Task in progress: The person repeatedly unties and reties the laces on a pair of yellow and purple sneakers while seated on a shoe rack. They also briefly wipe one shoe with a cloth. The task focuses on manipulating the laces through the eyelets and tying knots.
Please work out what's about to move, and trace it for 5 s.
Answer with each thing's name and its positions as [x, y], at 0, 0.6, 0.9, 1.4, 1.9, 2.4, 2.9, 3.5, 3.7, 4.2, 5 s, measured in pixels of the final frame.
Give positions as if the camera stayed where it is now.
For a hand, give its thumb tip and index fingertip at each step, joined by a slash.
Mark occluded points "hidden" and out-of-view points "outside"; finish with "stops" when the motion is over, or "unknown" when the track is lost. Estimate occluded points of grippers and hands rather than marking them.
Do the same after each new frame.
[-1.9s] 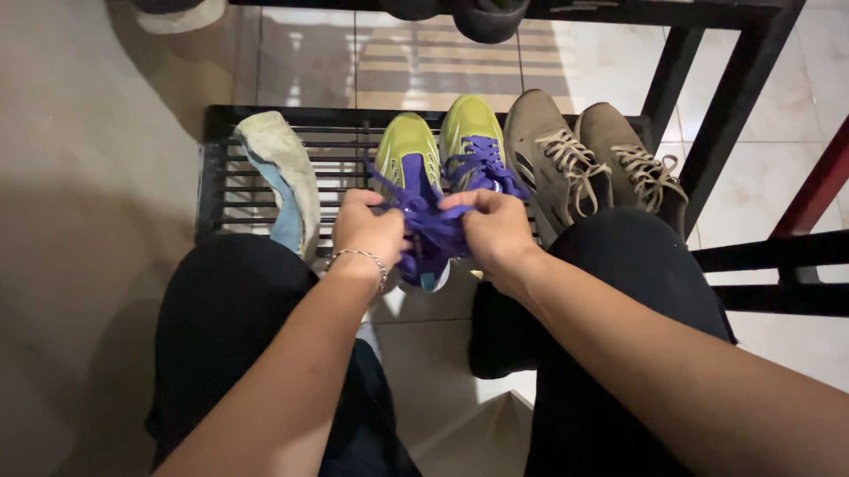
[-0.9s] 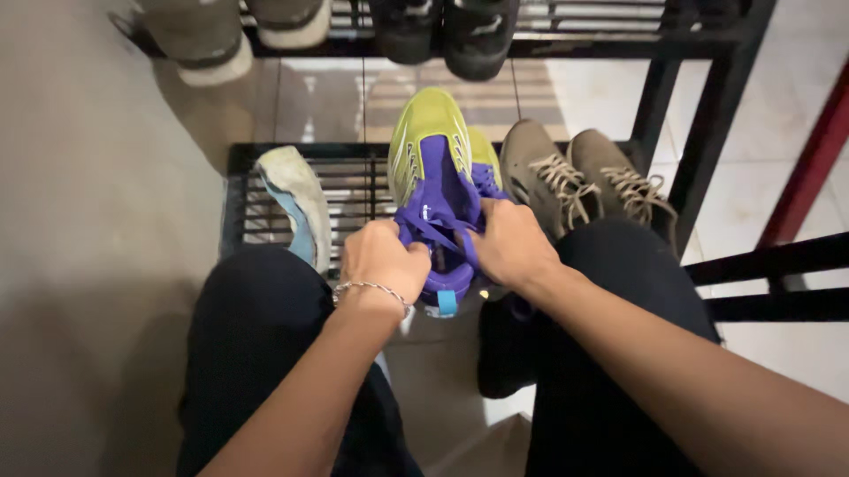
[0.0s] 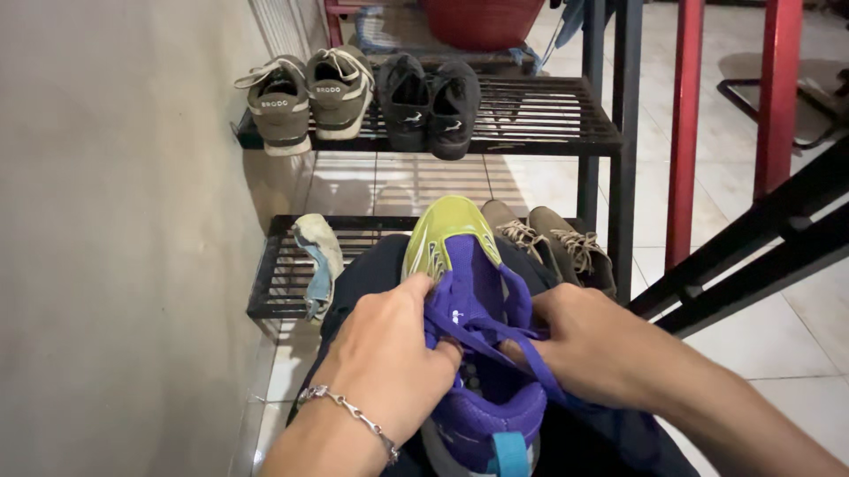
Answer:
yellow and purple sneaker: [472, 325] [498, 353] stops
purple shoelace: [488, 337] [495, 203] [468, 217] [514, 192] [502, 236] [468, 232] [504, 276] [486, 272] [486, 274] [474, 276] [471, 271]
left hand: [456, 339]/[434, 295] [389, 168]/[380, 195] [429, 156]/[444, 157] [399, 186]/[402, 197] [472, 220]/[471, 221] [481, 245]/[484, 226] [479, 256]/[478, 257] [486, 278]/[466, 262] [488, 304]/[430, 273] [456, 288]/[462, 290] [462, 288]/[432, 274]
right hand: [489, 352]/[522, 343] [550, 214]/[557, 229] [505, 231]/[526, 131] [561, 183]/[558, 200] [508, 211]/[490, 205] [495, 237]/[464, 221] [482, 251]/[464, 232] [489, 269]/[480, 271] [479, 268]/[478, 274] [484, 283]/[477, 271] [493, 277]/[498, 279]

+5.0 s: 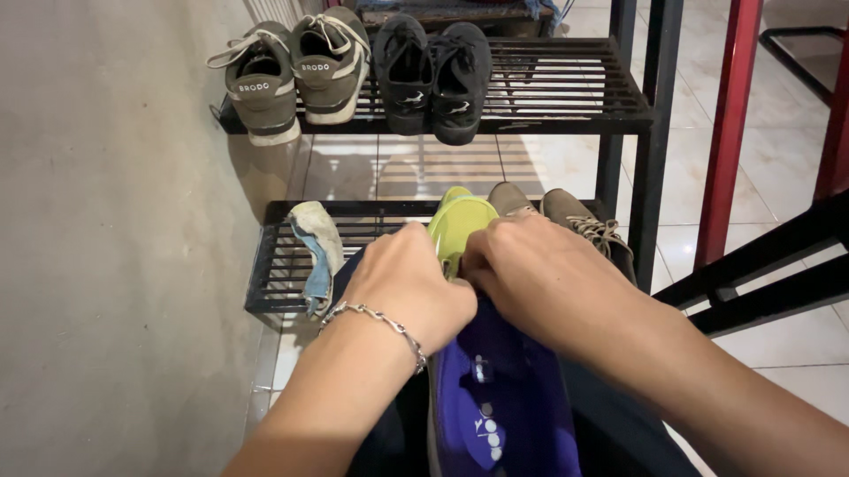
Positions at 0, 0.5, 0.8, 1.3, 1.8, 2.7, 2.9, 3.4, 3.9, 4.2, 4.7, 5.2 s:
yellow and purple sneaker: [494, 355] [484, 344] [481, 341] [489, 340] stops
purple shoelace: [462, 267] [461, 264] [453, 261] hidden hidden [470, 261] [469, 262] [420, 264] [473, 256] [435, 254] [434, 256] [493, 221]
left hand: [452, 285]/[422, 271] [441, 281]/[448, 284] [440, 278]/[440, 274] [440, 263]/[431, 261] [435, 255]/[436, 259] [427, 274]/[409, 269] [429, 246]/[428, 257] [335, 199]/[345, 215] [441, 269]/[419, 273] [407, 233]/[410, 248] [364, 225]/[339, 208] [438, 196]/[435, 230]
right hand: [484, 275]/[490, 277] [463, 272]/[473, 262] [461, 272]/[469, 265] [464, 269]/[467, 259] [462, 276]/[460, 263] [472, 277]/[486, 264] [474, 273]/[490, 270] [489, 250]/[493, 245] [486, 266]/[493, 255] [484, 268]/[499, 265] [522, 268]/[501, 238] [549, 219]/[563, 219]

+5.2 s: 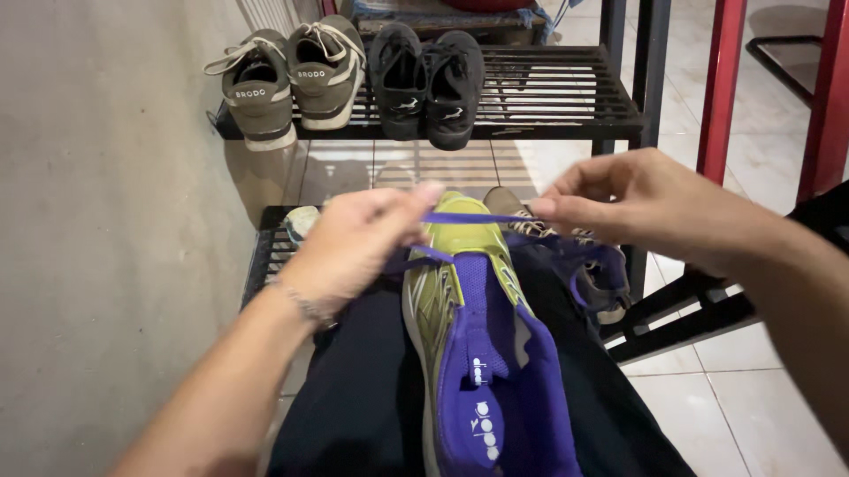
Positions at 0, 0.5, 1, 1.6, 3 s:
purple shoelace: [484, 220] [523, 236] [474, 200] [484, 182] [478, 194]
left hand: [429, 195]/[427, 229] [476, 181]/[472, 218] [335, 227]/[331, 233] [475, 195]/[472, 181] [465, 197]/[474, 202]
right hand: [538, 217]/[553, 218] [502, 199]/[495, 207] [558, 162]/[546, 184] [532, 140]/[544, 127] [499, 191]/[486, 209]

